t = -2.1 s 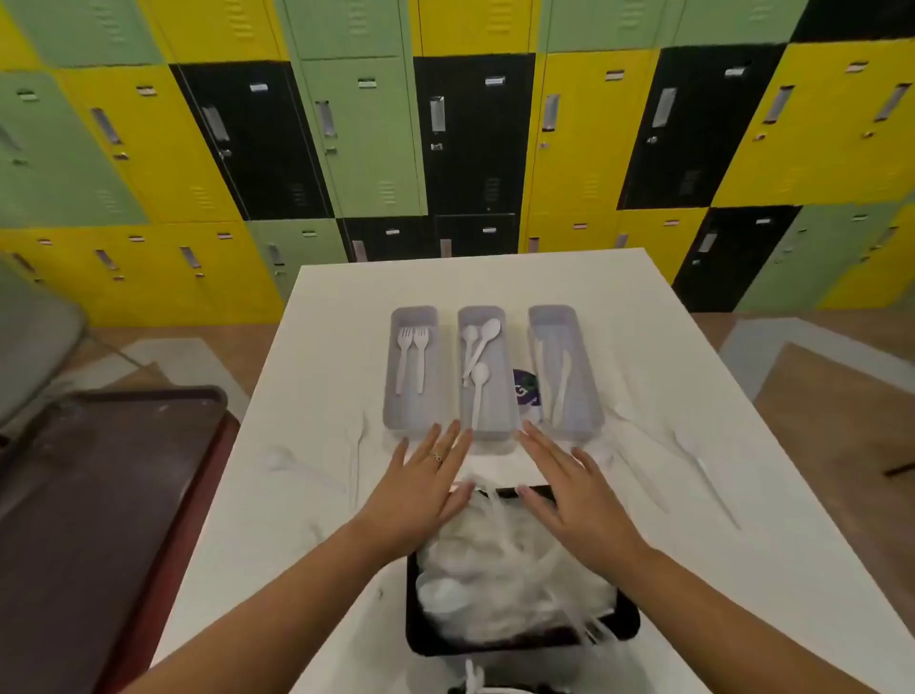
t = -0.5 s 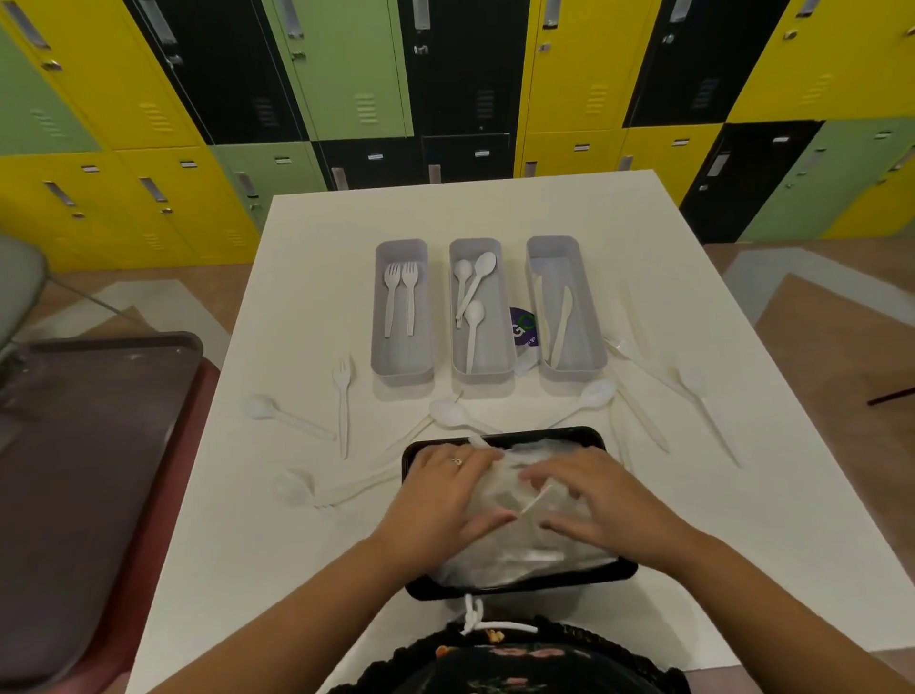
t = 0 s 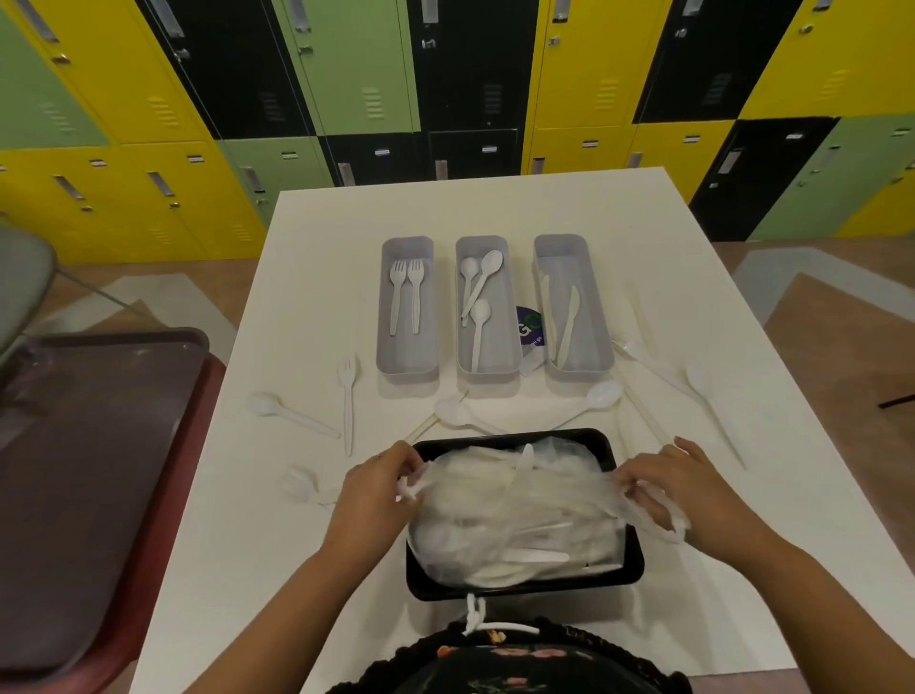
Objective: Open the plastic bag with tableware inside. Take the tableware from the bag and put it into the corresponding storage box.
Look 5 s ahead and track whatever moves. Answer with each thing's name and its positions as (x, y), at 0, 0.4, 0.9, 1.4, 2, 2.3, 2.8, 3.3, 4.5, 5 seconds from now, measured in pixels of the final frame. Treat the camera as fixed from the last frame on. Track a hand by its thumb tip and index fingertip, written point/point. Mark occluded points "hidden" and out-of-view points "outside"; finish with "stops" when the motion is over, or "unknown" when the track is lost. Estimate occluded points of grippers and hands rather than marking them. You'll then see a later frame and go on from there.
bunch of white plastic cutlery: hidden hidden hidden hidden hidden hidden hidden (468, 503) (545, 390) (538, 357)
left hand: (415, 485)/(422, 469) (467, 537)/(499, 524) (452, 495)/(433, 481) (436, 592)/(424, 523) (467, 553)/(465, 435) (466, 554)/(464, 433) (472, 553)/(467, 433) (468, 552)/(455, 415) (554, 412)/(555, 376) (502, 328)/(501, 342)
right hand: (628, 491)/(614, 494) (550, 522)/(515, 492) (616, 533)/(571, 496) (602, 508)/(592, 500) (495, 542)/(499, 456) (492, 531)/(488, 460) (499, 532)/(477, 471) (479, 532)/(465, 473) (514, 375)/(515, 362) (515, 345)/(502, 350)

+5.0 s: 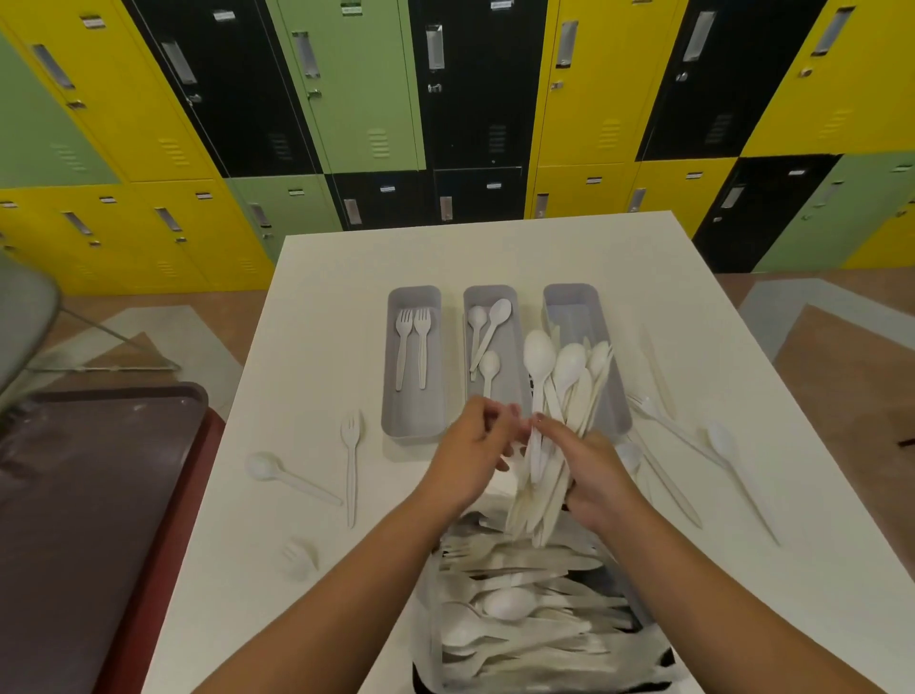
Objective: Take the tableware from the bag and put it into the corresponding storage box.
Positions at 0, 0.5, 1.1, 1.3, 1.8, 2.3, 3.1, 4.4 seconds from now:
bunch of white plastic cutlery: (555, 429) (544, 401) (549, 398) (549, 399) (553, 399) (552, 401) (556, 397) (533, 397)
white plastic fork: hidden hidden hidden hidden hidden hidden (533, 365) (431, 378)
left hand: (517, 402)/(515, 415) (519, 363)/(517, 371) (536, 343)/(528, 366) (545, 355)/(529, 370) (525, 363)/(518, 383) (542, 365)/(531, 379) (537, 352)/(532, 380) (532, 369)/(519, 389)
right hand: (530, 416)/(516, 420) (528, 375)/(511, 376) (524, 384)/(516, 380) (527, 379)/(518, 372) (529, 383)/(528, 372) (523, 385)/(526, 380) (525, 380)/(523, 371) (510, 385)/(502, 367)

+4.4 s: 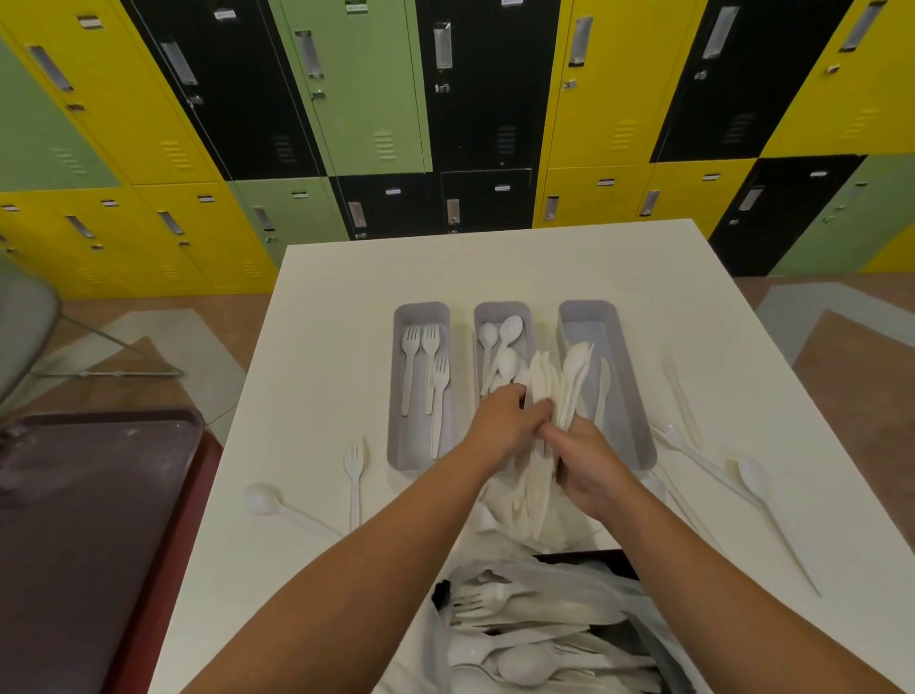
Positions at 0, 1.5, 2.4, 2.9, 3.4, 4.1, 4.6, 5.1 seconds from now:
bunch of white plastic cutlery: (550, 432) (640, 414) (647, 423) (650, 419) (657, 409) (653, 421) (663, 425) (653, 422)
left hand: (549, 401)/(536, 422) (643, 402)/(625, 411) (605, 377)/(614, 390) (622, 382)/(639, 399) (624, 353)/(617, 363) (605, 338)/(611, 338) (599, 361)/(592, 356) (640, 388)/(634, 407)
right hand: (526, 419)/(517, 398) (616, 403)/(613, 392) (627, 400)/(622, 388) (635, 392)/(636, 382) (635, 385)/(628, 373) (633, 391)/(616, 384) (642, 396)/(641, 389) (634, 387)/(619, 380)

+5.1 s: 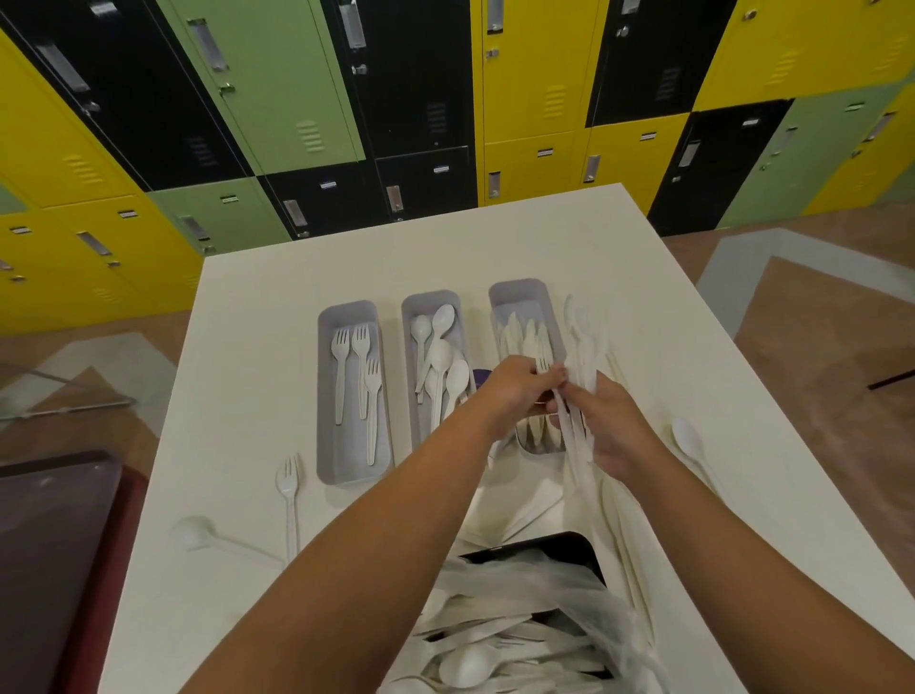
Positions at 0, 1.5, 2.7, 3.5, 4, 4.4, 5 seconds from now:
bunch of white plastic cutlery: (579, 401) (501, 406) (502, 420) hidden hidden hidden hidden
white plastic knife: hidden (509, 472) (521, 478) (487, 470) (531, 403) (530, 380) hidden
left hand: (564, 368)/(563, 387) (484, 365)/(485, 371) (516, 366)/(508, 386) (357, 378)/(350, 376) (534, 420)/(541, 426) (535, 390)/(527, 371) (469, 587)/(470, 573)
right hand: (555, 368)/(542, 362) (474, 392)/(470, 390) (478, 387)/(466, 405) (468, 418)/(440, 411) (529, 382)/(509, 374) (535, 380)/(531, 355) (480, 624)/(468, 610)

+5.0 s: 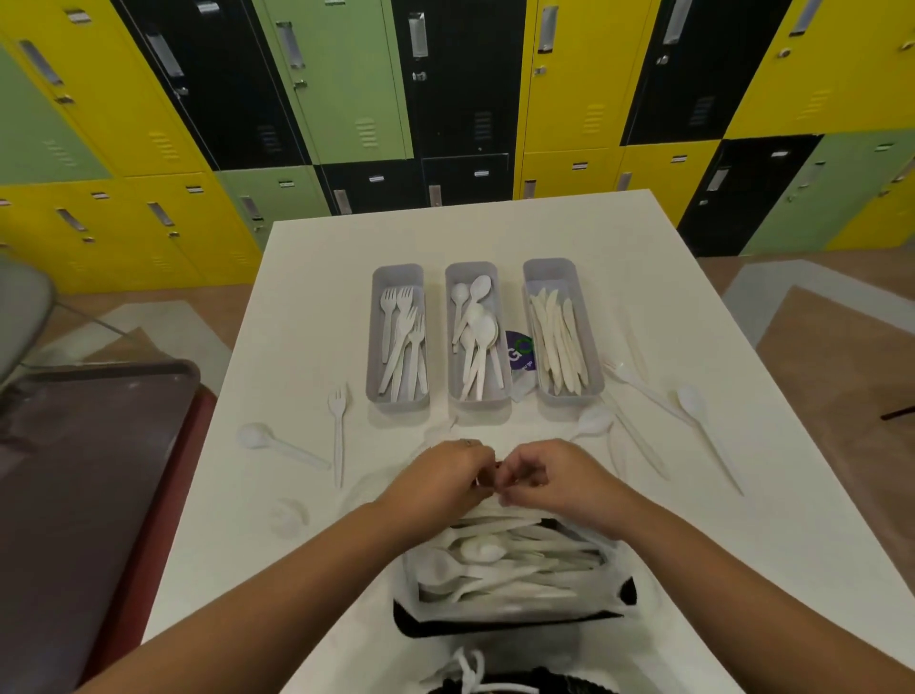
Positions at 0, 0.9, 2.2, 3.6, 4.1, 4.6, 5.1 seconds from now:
translucent plastic bag of cutlery: (512, 555) (508, 531) (509, 532) stops
bunch of white plastic spoons and forks: hidden hidden (489, 518) (513, 372) (531, 352) (529, 356) (542, 356)
white plastic spoon: hidden hidden hidden (481, 357) (469, 346) (453, 333) (459, 333)
left hand: (494, 475)/(494, 468) (441, 521)/(457, 482) (422, 477)/(451, 470) (493, 361)/(497, 370) (475, 339)/(487, 342) (465, 337)/(466, 330) (482, 380)/(473, 380)
right hand: (502, 498)/(492, 487) (477, 577)/(470, 519) (486, 535)/(476, 509) (493, 362)/(486, 354) (508, 358)/(505, 350) (513, 352)/(503, 350) (526, 352)/(516, 348)

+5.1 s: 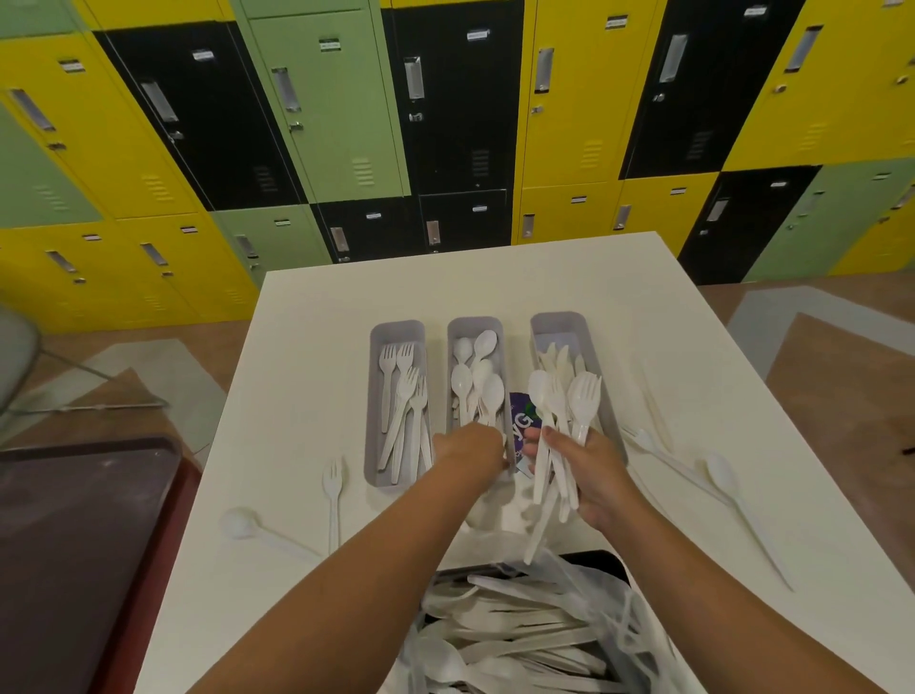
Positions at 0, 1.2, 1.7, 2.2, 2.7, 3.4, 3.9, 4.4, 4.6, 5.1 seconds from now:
bunch of white plastic spoons and forks: (559, 436) (612, 427) (599, 428) (566, 432) (540, 433) (526, 430) (516, 431) (492, 428) (487, 423) (485, 415)
white plastic spoon: hidden hidden hidden (529, 411) (474, 393) (478, 393) hidden hidden hidden hidden
white plastic fork: hidden hidden hidden hidden hidden (513, 417) (498, 421) (482, 418) (464, 421) hidden
left hand: (492, 456)/(481, 454) (512, 427)/(503, 420) (542, 387)/(529, 406) (527, 395)/(532, 404) (468, 379)/(476, 390) (442, 358)/(435, 354) (500, 401)/(500, 413) (485, 396)/(472, 406) (440, 383)/(441, 401) (441, 361)/(438, 367)
right hand: (541, 431)/(530, 427) (595, 418)/(584, 411) (580, 417)/(569, 412) (541, 416)/(526, 408) (517, 418)/(508, 418) (505, 421)/(492, 411) (500, 410)/(484, 403) (474, 408)/(453, 404) stops

